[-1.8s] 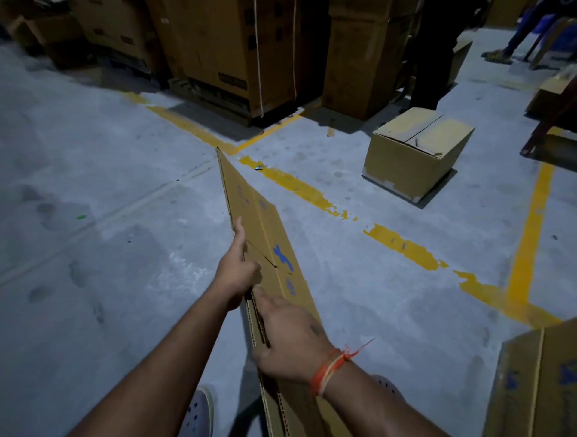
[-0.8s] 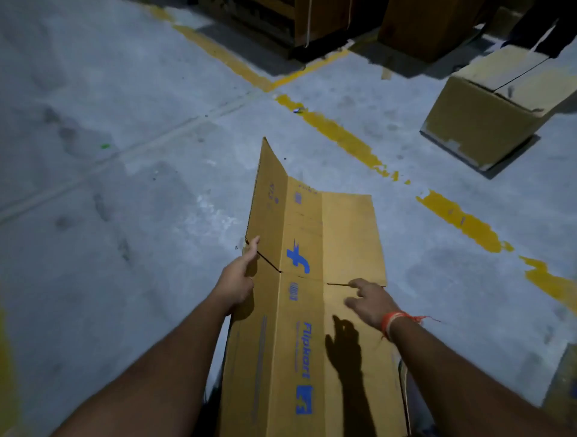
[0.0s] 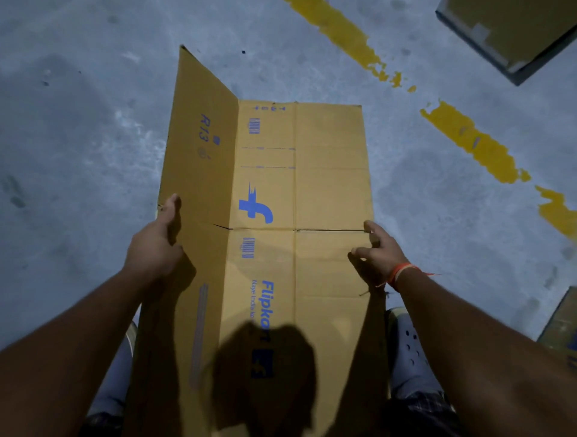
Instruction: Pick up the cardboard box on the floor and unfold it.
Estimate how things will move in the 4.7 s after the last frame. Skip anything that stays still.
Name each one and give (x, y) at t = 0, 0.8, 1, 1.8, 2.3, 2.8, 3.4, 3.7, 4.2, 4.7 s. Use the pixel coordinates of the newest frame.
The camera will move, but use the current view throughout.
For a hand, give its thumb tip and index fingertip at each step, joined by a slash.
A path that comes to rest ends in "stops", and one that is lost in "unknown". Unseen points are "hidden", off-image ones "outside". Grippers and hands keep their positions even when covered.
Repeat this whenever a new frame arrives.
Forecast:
right hand: (353, 251)/(367, 223) (334, 240)/(340, 198) (335, 235)/(342, 196) unknown

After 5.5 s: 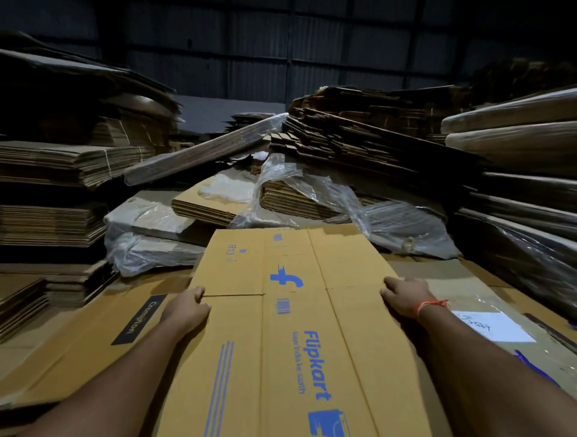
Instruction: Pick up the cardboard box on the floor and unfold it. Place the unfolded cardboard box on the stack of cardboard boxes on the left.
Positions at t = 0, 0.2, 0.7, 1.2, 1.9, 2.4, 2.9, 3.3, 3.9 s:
brown Flipkart cardboard box marked R13: (299, 329) (299, 327) (298, 329) (301, 402) (301, 402) hidden hidden hidden hidden
left hand: (209, 303)/(202, 286) (214, 305)/(205, 290) (224, 299)/(216, 287) (374, 402)/(369, 359) unknown
right hand: (382, 286)/(388, 288) (380, 293)/(386, 283) (370, 291)/(377, 274) (434, 430)/(435, 390) unknown

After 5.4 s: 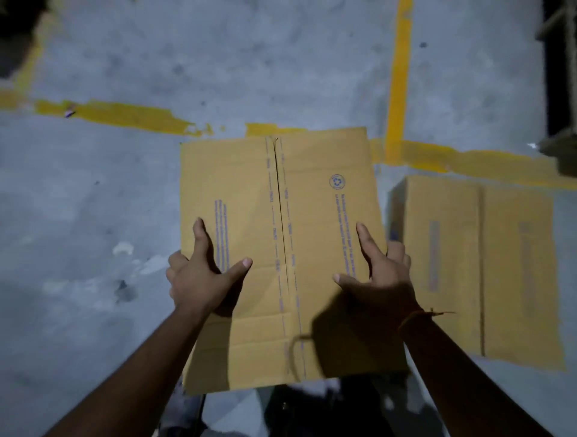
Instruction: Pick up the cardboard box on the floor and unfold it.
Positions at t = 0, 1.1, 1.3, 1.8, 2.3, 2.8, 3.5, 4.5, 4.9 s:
brown Flipkart cardboard box: (288, 259) (192, 300) (214, 301) (274, 289) (293, 283) (293, 273) (213, 289) (251, 281) (249, 278)
left hand: (251, 256)/(195, 215) (106, 376)/(27, 356) (129, 368)/(64, 338) (228, 333)/(208, 289) (247, 317)/(205, 274) (239, 311)/(219, 272) (218, 340)/(181, 291) (201, 320)/(181, 295) (204, 312)/(189, 288)
right hand: (335, 271)/(366, 218) (200, 342)/(219, 265) (220, 334)/(240, 269) (265, 310)/(271, 285) (244, 288)/(244, 249) (248, 306)/(245, 260) (201, 310)/(227, 268) (253, 288)/(258, 268) (249, 299)/(257, 293)

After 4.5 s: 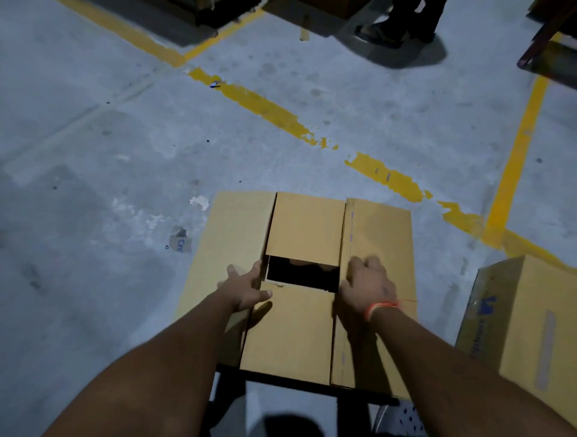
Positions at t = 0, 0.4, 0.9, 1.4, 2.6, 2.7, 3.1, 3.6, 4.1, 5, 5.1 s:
brown Flipkart cardboard box: (300, 293) (300, 289) (329, 289) (326, 291) (325, 308) (328, 298) (328, 298) (324, 275) (323, 279) (329, 233) (324, 232)
left hand: (271, 292)/(257, 260) (278, 286)/(268, 257) (292, 290)/(277, 259) (303, 298)/(297, 273) (293, 332)/(302, 346) (280, 315)/(302, 328) (292, 269)/(310, 278) (317, 196)/(309, 161) (263, 267)/(268, 223) (194, 233)/(213, 170) (169, 247)/(185, 177)
right hand: (343, 284)/(351, 267) (340, 291)/(346, 290) (391, 301)/(420, 279) (374, 314)/(371, 284) (360, 377)/(347, 352) (365, 350)/(360, 333) (372, 296)/(359, 286) (377, 206)/(386, 179) (347, 282)/(351, 245) (228, 330)/(248, 312) (222, 375)/(242, 355)

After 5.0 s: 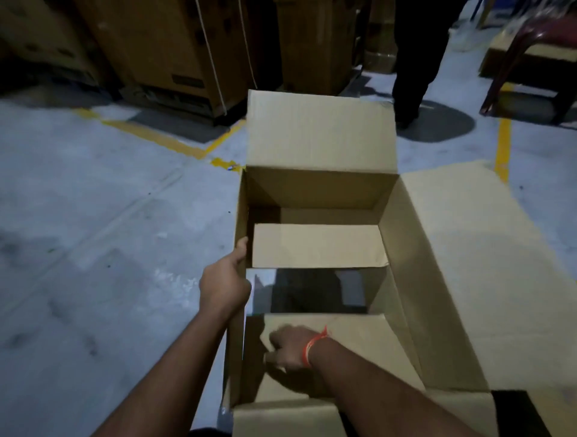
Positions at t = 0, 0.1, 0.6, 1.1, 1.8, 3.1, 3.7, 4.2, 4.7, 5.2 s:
brown Flipkart cardboard box: (338, 275) (333, 274) (347, 265) (330, 279) (314, 300) (323, 296) (337, 300) (336, 304) (339, 303) (301, 297)
left hand: (234, 278)/(244, 234) (219, 289)/(227, 241) (205, 290)/(209, 236) (224, 275)/(223, 243) (249, 388)/(241, 384) (279, 313)/(241, 278) (294, 300)/(284, 259) (309, 298)/(265, 261) (248, 287)/(248, 295) (286, 245)/(269, 250)
right hand: (263, 358)/(277, 346) (262, 395)/(276, 383) (257, 284)/(260, 271) (320, 349)/(323, 328) (357, 374)/(366, 388) (457, 299)/(463, 283) (461, 301)/(437, 291) (454, 307)/(425, 303) (449, 320)/(407, 313) (331, 408)/(303, 366)

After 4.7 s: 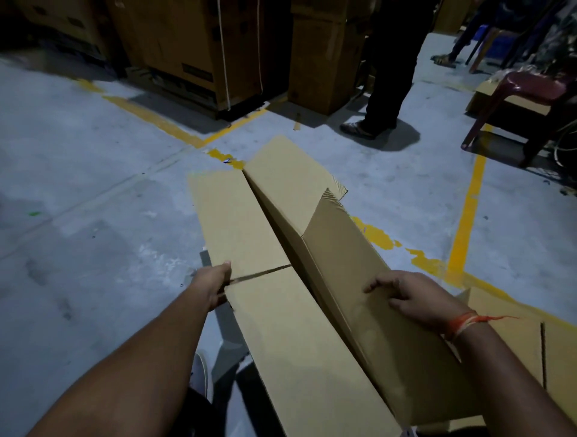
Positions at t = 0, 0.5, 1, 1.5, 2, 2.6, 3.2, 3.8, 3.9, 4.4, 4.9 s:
brown Flipkart cardboard box: (311, 293) (279, 283) (303, 283) (287, 309) (276, 307) (275, 306) (263, 276) outside outside hidden hidden
left hand: (233, 263)/(232, 270) (273, 228)/(256, 232) (279, 250)/(284, 232) (230, 268)/(236, 254) (237, 298)/(239, 261) (237, 298)/(239, 263) (219, 270)/(221, 240) outside outside unknown
right hand: (398, 303)/(365, 293) (292, 359)/(273, 326) (270, 343)/(292, 271) (331, 301)/(344, 292) (331, 306)/(346, 304) (322, 298)/(329, 296) (308, 262)/(304, 240) outside outside unknown

